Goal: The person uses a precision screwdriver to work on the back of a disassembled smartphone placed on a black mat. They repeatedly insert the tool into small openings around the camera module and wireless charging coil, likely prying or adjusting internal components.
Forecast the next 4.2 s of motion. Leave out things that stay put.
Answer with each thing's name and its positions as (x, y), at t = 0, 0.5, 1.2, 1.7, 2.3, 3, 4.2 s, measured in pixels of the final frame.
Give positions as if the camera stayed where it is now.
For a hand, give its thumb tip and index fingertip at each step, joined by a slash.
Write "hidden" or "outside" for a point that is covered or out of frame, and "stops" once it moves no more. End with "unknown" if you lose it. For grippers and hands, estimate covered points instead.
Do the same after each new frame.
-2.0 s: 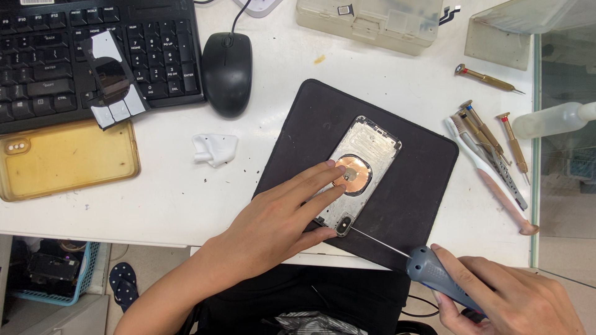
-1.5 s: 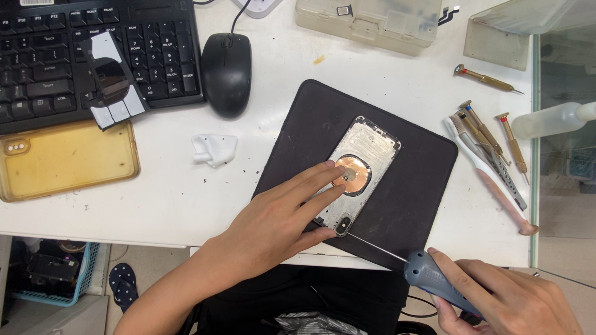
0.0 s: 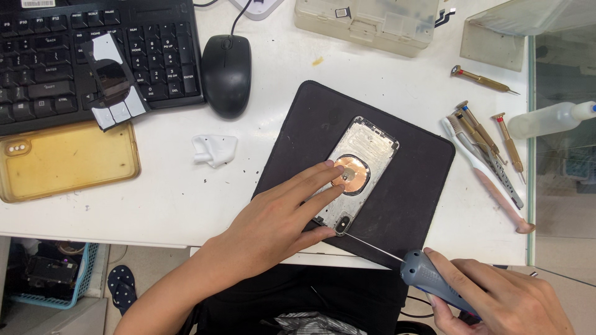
smartphone with exposed copper coil: (354, 176) (354, 176) (353, 176) (354, 175) (355, 176) (353, 179) (374, 169)
gray electric screwdriver tool: (434, 281) (432, 280) (432, 279) (433, 276) (435, 265) (455, 241) (445, 249)
left hand: (333, 238)/(342, 188) (333, 237)/(341, 188) (334, 237)/(340, 187) (334, 238)/(340, 188) (335, 238)/(340, 197) (358, 240)/(328, 168) (339, 228)/(325, 163)
right hand: (441, 302)/(438, 260) (439, 300)/(435, 256) (441, 300)/(435, 255) (439, 296)/(434, 252) (441, 286)/(436, 243) (452, 259)/(458, 217) (448, 262)/(447, 222)

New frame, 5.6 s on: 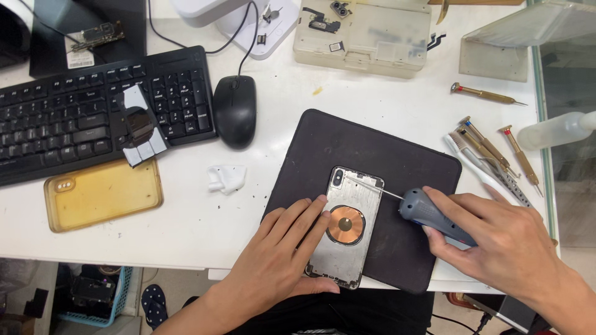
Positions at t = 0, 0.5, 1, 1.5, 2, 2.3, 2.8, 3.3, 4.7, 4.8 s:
gray electric screwdriver tool: (430, 214) (427, 214) (424, 217) (423, 219) (423, 221) (433, 221) (444, 233) (438, 256) (453, 274) (453, 273)
left hand: (339, 294)/(323, 214) (339, 293)/(323, 213) (338, 293)/(322, 213) (338, 291)/(322, 213) (339, 294)/(324, 198) (340, 304)/(330, 188) (338, 275)/(309, 203) (331, 256)/(325, 212) (335, 271)/(334, 207) (333, 281)/(329, 210)
right hand: (432, 233)/(430, 192) (425, 235)/(425, 192) (428, 239)/(422, 200) (426, 241)/(423, 202) (426, 241)/(421, 204) (434, 242)/(430, 200) (439, 246)/(443, 207) (438, 272)/(439, 228) (456, 292)/(458, 251) (453, 290)/(453, 248)

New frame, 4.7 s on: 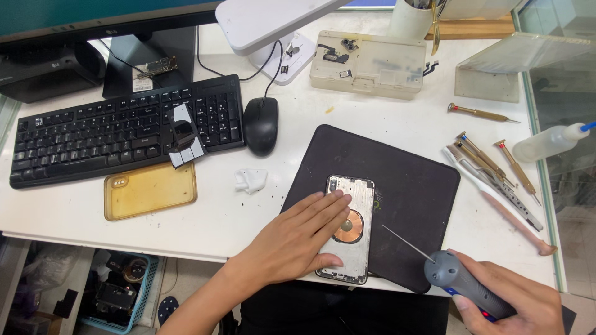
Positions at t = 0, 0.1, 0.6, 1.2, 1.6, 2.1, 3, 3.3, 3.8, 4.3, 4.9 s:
smartphone with exposed copper coil: (346, 229) (343, 230) (330, 223) (330, 224) (330, 224) (330, 224) (326, 225) (328, 222) (333, 223) stops
gray electric screwdriver tool: (458, 281) (457, 281) (450, 272) (448, 266) (449, 268) (450, 260) (439, 255) (407, 205) (399, 206) stops
crumpled white tissue: (250, 181) (250, 181) (250, 181) (250, 181) (250, 181) (257, 160) (258, 166) stops
left hand: (340, 261)/(340, 204) (337, 269)/(336, 208) (317, 245)/(298, 217) (290, 256)/(273, 194) (243, 280)/(236, 243) (272, 235)/(254, 180) (326, 293)/(282, 203) (333, 284)/(296, 202) (328, 285)/(307, 203) stops
right hand: (462, 299)/(462, 259) (458, 298)/(457, 256) (450, 287)/(451, 249) (445, 281)/(450, 245) (445, 282)/(451, 247) (450, 276)/(455, 243) (438, 268)/(441, 229) (410, 222)/(402, 184) (405, 223)/(390, 186) (402, 224)/(389, 186) (398, 224)/(387, 186)

